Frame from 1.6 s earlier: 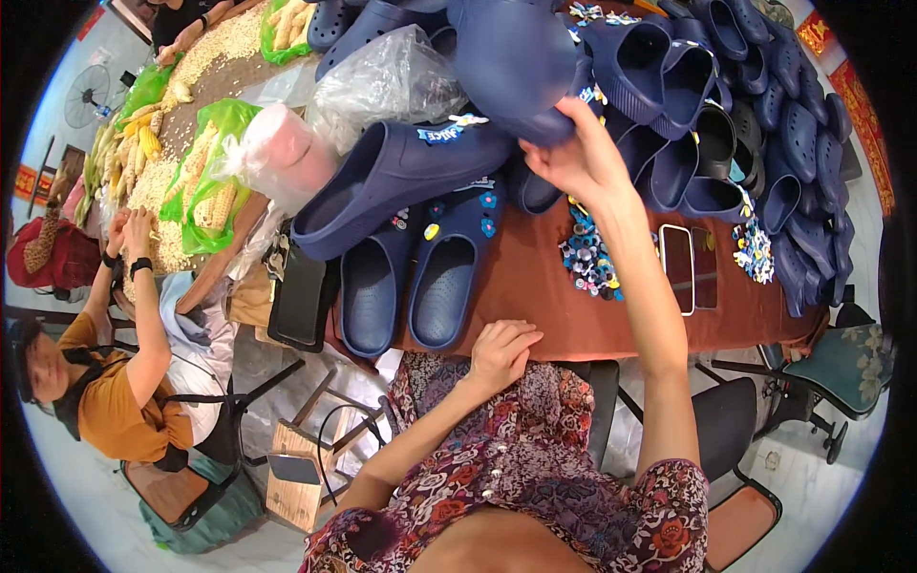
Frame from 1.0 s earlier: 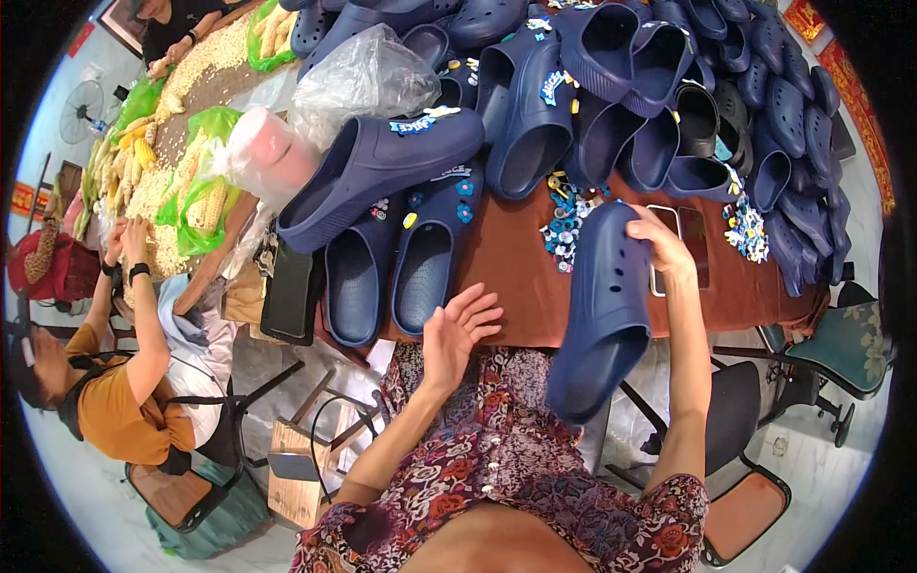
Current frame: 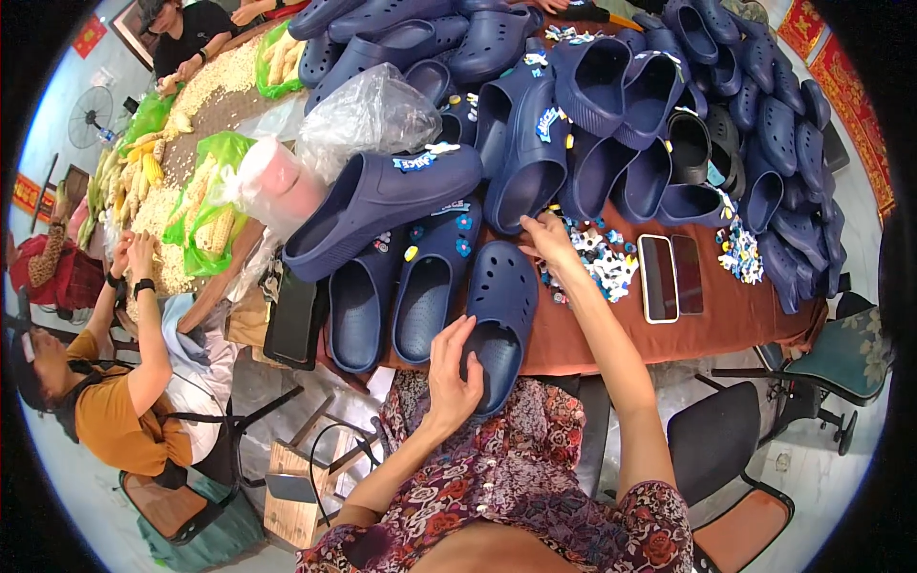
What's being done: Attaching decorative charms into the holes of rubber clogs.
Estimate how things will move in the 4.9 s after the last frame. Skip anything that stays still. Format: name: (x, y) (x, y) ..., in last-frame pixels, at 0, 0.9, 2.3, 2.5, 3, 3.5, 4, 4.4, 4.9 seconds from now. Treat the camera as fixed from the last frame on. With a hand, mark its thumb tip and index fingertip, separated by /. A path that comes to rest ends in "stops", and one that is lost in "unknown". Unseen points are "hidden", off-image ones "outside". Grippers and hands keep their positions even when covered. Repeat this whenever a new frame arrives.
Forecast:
navy clog with charms: (530, 150) (534, 142) (571, 118) (596, 109) (645, 52) (635, 45) hidden hidden hidden
left hand: (469, 357)/(471, 320) (522, 209)/(491, 177) (528, 187)/(515, 166) (549, 219)/(527, 179) (479, 370)/(488, 350) (494, 383)/(498, 352) (510, 378)/(504, 336) (513, 371)/(505, 336) (515, 348)/(508, 322)
right hand: (520, 217)/(526, 216) (543, 203)/(542, 209) (557, 191)/(558, 174) (602, 173)/(593, 164) (658, 78)/(639, 86) (652, 55)/(626, 69) (605, 202)/(599, 193) (541, 246)/(546, 216) (545, 262)/(546, 241)

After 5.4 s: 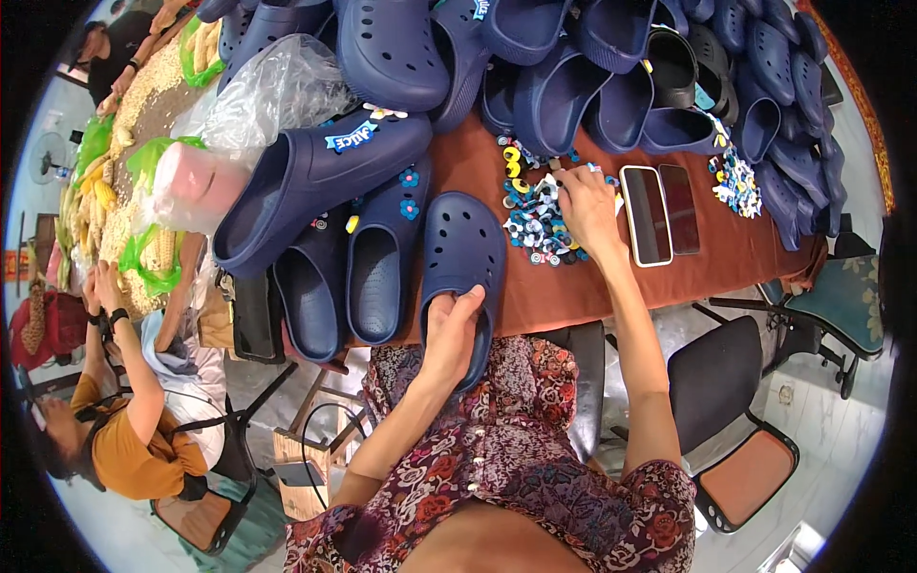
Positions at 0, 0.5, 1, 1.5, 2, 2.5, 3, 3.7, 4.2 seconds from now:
navy rubber clog: (461, 278) (461, 278) (461, 281) (456, 280) (454, 279) (459, 291) (458, 298) (449, 297) (458, 295)
white bunny charm: hidden hidden (515, 201) (473, 213) (470, 222) (500, 234) (517, 244) (502, 245) (480, 243)
left hand: (474, 289)/(473, 270) (444, 263)/(464, 246) (448, 269)/(461, 247) (455, 272)/(462, 243) (461, 280)/(469, 249) (493, 312)/(496, 290) (508, 323)/(502, 308) (494, 320)/(491, 311) (461, 307)/(471, 269)
right hand: (565, 190)/(560, 174) (558, 198)/(558, 177) (527, 200)/(521, 190) (481, 213)/(470, 202) (479, 228)/(473, 205) (508, 243)/(508, 222) (522, 254)/(527, 233) (508, 251)/(513, 234) (490, 243)/(489, 221)

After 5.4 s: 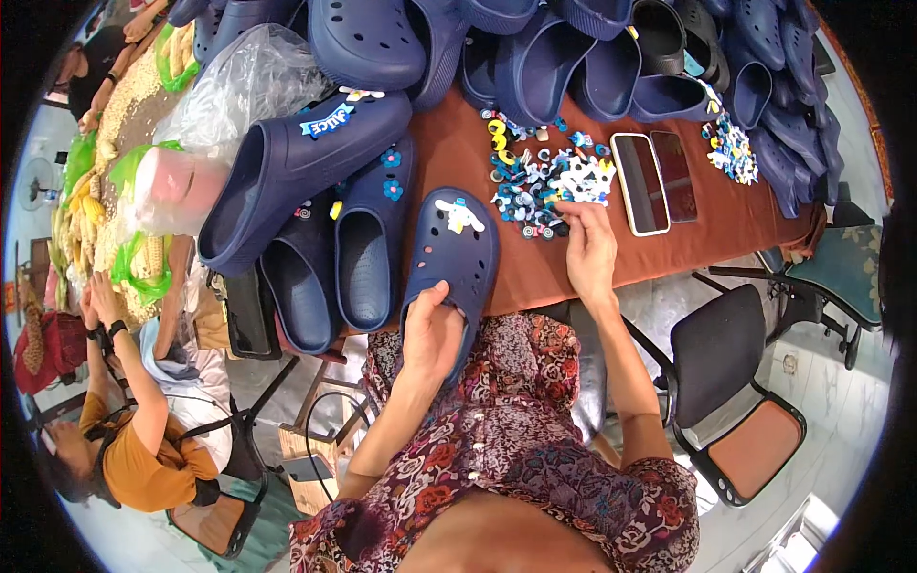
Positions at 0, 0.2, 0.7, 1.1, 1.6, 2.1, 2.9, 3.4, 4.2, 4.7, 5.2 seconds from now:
pale yellow round charm: hidden hidden hidden hidden hidden (513, 265) (486, 258) (480, 261) stops
left hand: (441, 285)/(447, 257) (440, 281)/(447, 264) (434, 278)/(442, 257) (433, 275)/(441, 269) (462, 284)/(459, 259) (463, 284)/(461, 264) (472, 294)/(461, 266) (466, 300)/(456, 271) (467, 299)/(456, 270) (465, 292)/(456, 270) (404, 283)/(432, 272)
right hand: (570, 219)/(559, 207) (574, 220)/(568, 208) (551, 220)/(551, 210) (567, 223)/(561, 209) (544, 255)/(537, 241) (520, 265)/(518, 251) (489, 258)/(486, 249) (483, 261)/(484, 256) (480, 258)/(487, 251) (476, 261)/(480, 252) (562, 224)/(568, 214)

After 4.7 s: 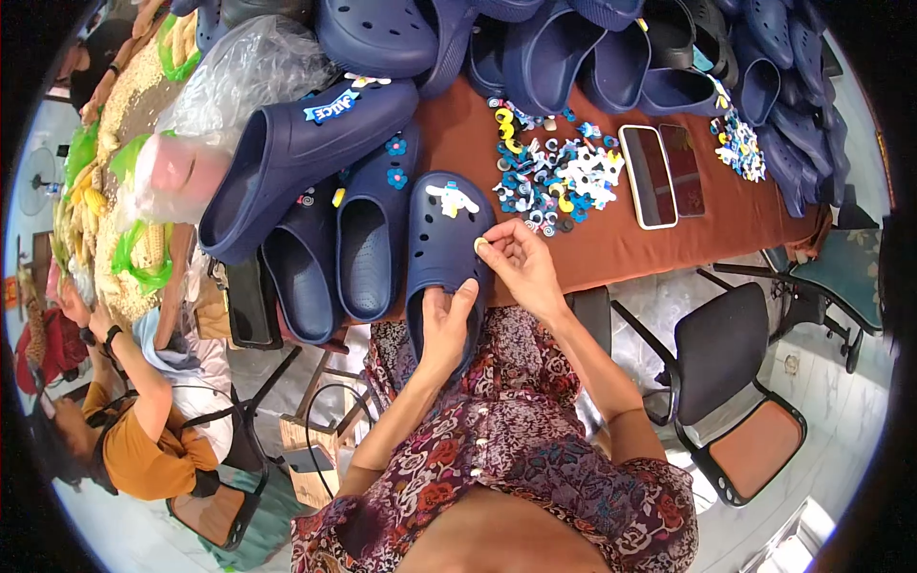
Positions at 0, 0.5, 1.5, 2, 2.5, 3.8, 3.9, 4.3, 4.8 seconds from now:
navy rubber clog: (449, 266) (451, 266) (444, 269) (445, 270) (447, 273) (464, 255) (462, 255) (460, 255) (461, 244)
white bunny charm: (453, 201) (453, 199) (500, 199) (508, 201) (512, 200) (494, 191) (491, 190) (487, 189) (472, 180)
pale yellow round charm: (480, 245) (481, 245) hidden hidden hidden hidden hidden hidden (497, 235)
yellow and white round charm: hidden (564, 203) (493, 240) (496, 241) (498, 244) (463, 224) (462, 223) (458, 223) (441, 214)
left hand: (470, 282)/(461, 259) (408, 272)/(436, 261) (456, 274)/(475, 247) (473, 280)/(479, 249) (479, 283)/(483, 259) (430, 257)/(449, 244) (433, 259)/(451, 244) (429, 262)/(451, 242) (412, 256)/(433, 233)
right hand: (481, 251)/(485, 241) (569, 215)/(576, 205) (501, 242)/(493, 228) (502, 244)/(496, 229) (502, 247)/(503, 234) (478, 232)/(475, 212) (475, 231)/(471, 209) (475, 226)/(468, 208) (532, 218)/(525, 210)

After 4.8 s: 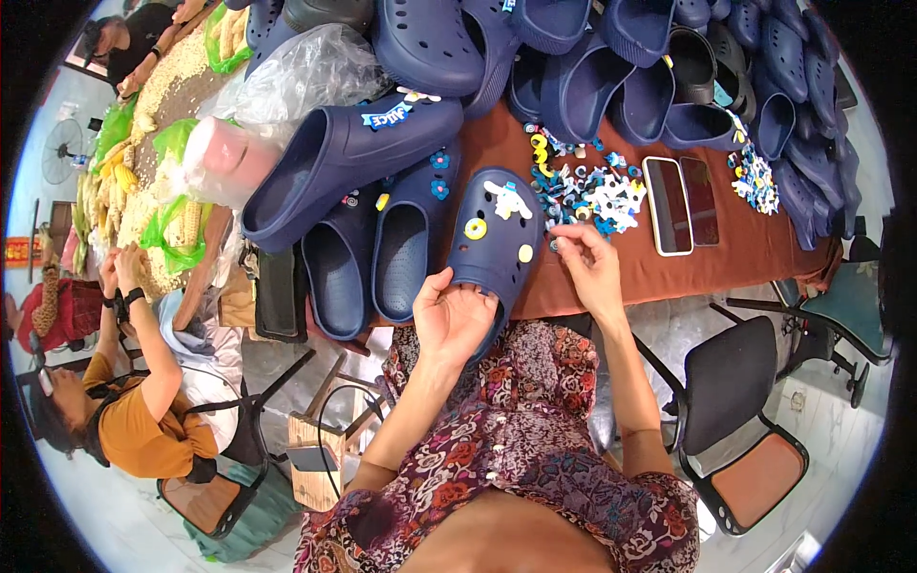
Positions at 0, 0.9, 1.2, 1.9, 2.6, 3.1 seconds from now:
navy rubber clog: (494, 258) (512, 153) (556, 23) outside outside outside
white bunny charm: (507, 201) (504, 70) outside hidden hidden hidden
pale yellow round charm: (526, 254) (552, 122) outside hidden hidden hidden
yellow and white round charm: (476, 229) (477, 111) outside hidden hidden hidden
left hand: (446, 266)/(467, 247) (455, 221)/(487, 191) (484, 275)/(488, 252) (500, 300)/(508, 280) stops
right hand: (559, 241)/(553, 233) (533, 278)/(540, 241) (582, 123)/(578, 113) outside/(493, 1) (477, 64)/(479, 77) (473, 37)/(465, 63)

